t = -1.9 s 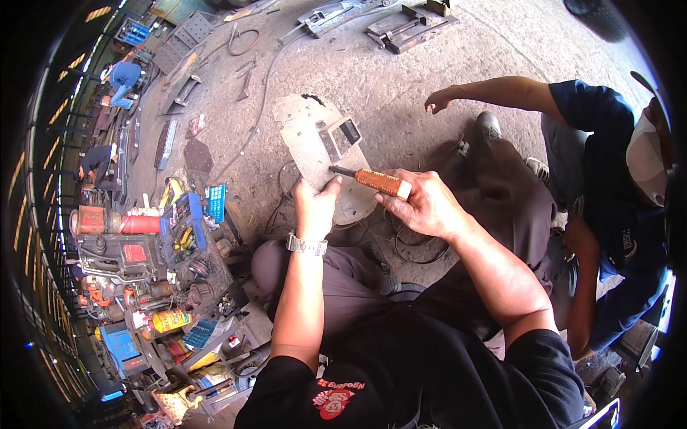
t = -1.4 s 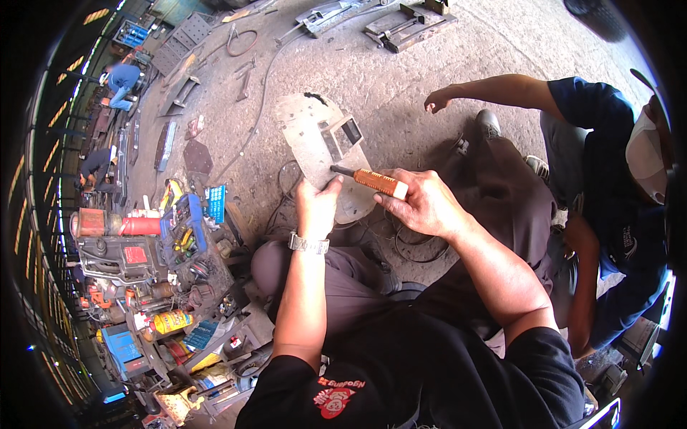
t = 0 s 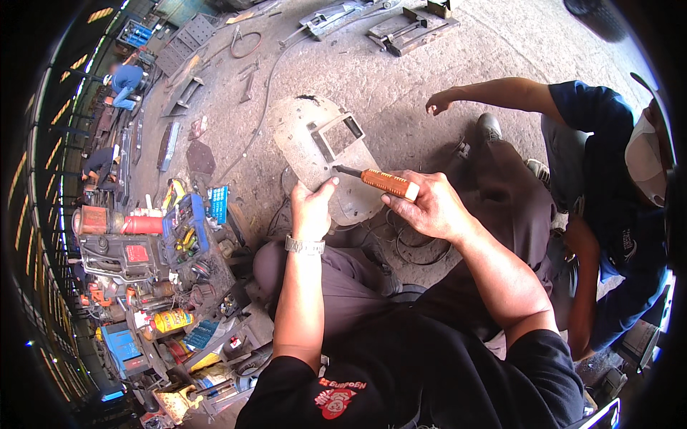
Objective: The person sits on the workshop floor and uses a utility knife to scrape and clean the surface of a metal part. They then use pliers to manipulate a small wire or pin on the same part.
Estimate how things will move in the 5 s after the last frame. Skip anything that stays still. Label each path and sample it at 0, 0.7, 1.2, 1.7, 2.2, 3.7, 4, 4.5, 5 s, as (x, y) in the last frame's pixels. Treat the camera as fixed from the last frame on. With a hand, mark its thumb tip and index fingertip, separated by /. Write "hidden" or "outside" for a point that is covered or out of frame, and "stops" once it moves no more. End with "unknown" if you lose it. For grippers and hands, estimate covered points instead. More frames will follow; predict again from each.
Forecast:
orange soldering gun: (388, 184) (387, 185) (388, 184) (385, 184) (386, 183) (404, 164) (397, 169) stops
right hand: (388, 200)/(390, 187) (388, 200)/(390, 189) (388, 200)/(393, 192) (386, 200)/(390, 190) (386, 200)/(389, 190) (396, 184)/(399, 164) (385, 181)/(390, 173) stops

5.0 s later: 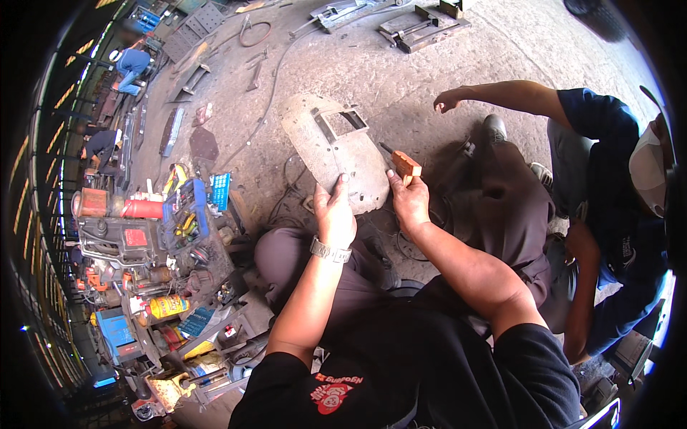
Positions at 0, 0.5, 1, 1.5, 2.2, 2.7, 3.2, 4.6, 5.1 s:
orange soldering gun: (405, 164) (406, 162) (402, 168) (395, 174) (396, 169) (404, 153) (399, 155) stops
left hand: (344, 177)/(339, 164) (338, 173)/(331, 160) (337, 175)/(332, 162) (341, 176)/(336, 163) (340, 177)/(336, 163) (327, 178)/(331, 171) (331, 179)/(333, 169) (333, 174)/(335, 166) (334, 173)/(328, 159)
right hand: (389, 174)/(394, 164) (391, 169)/(394, 163) (396, 185)/(398, 169) (391, 189)/(391, 174) (391, 184)/(391, 170) (395, 163)/(388, 159) (391, 167)/(386, 160) stops

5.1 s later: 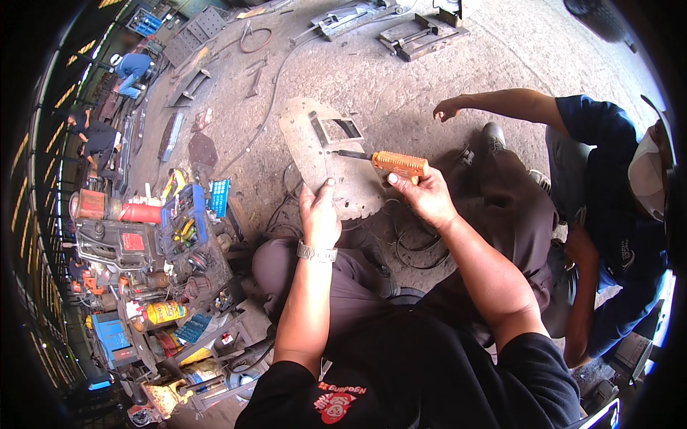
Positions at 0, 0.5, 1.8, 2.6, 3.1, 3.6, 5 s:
orange soldering gun: (398, 165) (391, 180) stops
right hand: (389, 180)/(385, 164) (386, 196)/(385, 179) (385, 199)/(383, 181) (386, 198)/(383, 182) (385, 198)/(379, 179) (385, 199)/(382, 183) (386, 200)/(384, 183)

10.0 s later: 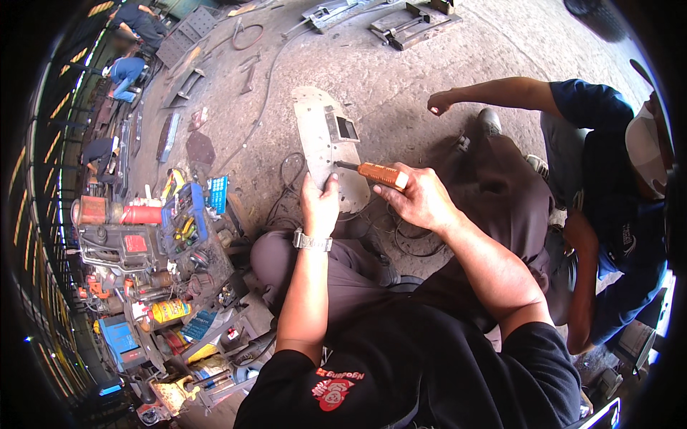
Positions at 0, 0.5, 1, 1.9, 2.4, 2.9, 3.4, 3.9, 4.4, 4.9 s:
worn grey welding face shield: (330, 151) (328, 150) (327, 154) (329, 152) (325, 157) (336, 157) (348, 143) (307, 138) (302, 138) (324, 139)
orange soldering gun: (381, 175) (384, 173) (386, 171) (385, 171) (391, 168) (388, 175) (387, 174) (397, 169) (375, 129) (361, 140)
left hand: (333, 176)/(328, 166) (331, 178)/(326, 167) (332, 180)/(325, 166) (332, 179)/(328, 168) (326, 177)/(323, 167) (326, 173)/(326, 161) (342, 176)/(336, 163) (284, 156)/(286, 152) (280, 144)/(279, 144) (296, 148)/(296, 152)
right hand: (381, 191)/(382, 176) (382, 187)/(378, 172) (383, 187)/(375, 170) (383, 187)/(372, 167) (386, 183)/(381, 164) (379, 181)/(380, 186) (377, 172)/(367, 177) (383, 172)/(383, 173) (371, 144)/(370, 131) (359, 156)/(357, 139)

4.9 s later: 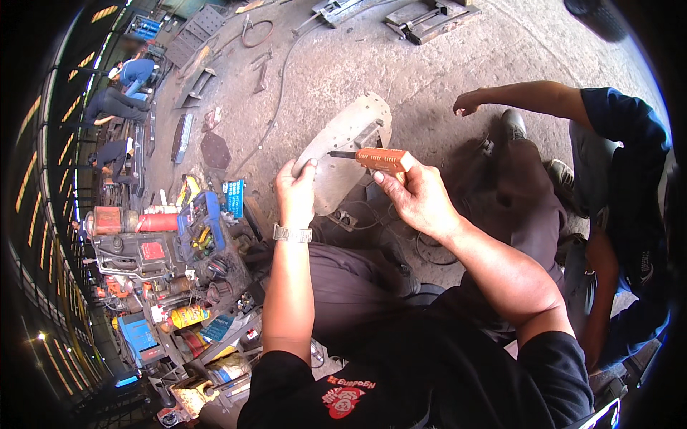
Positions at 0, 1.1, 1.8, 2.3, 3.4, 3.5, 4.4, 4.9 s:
orange soldering gun: (382, 160) (378, 170) (379, 175) stops
right hand: (380, 179)/(377, 158) (378, 187)/(377, 168) (379, 191)/(375, 170) (379, 194)/(376, 174) stops

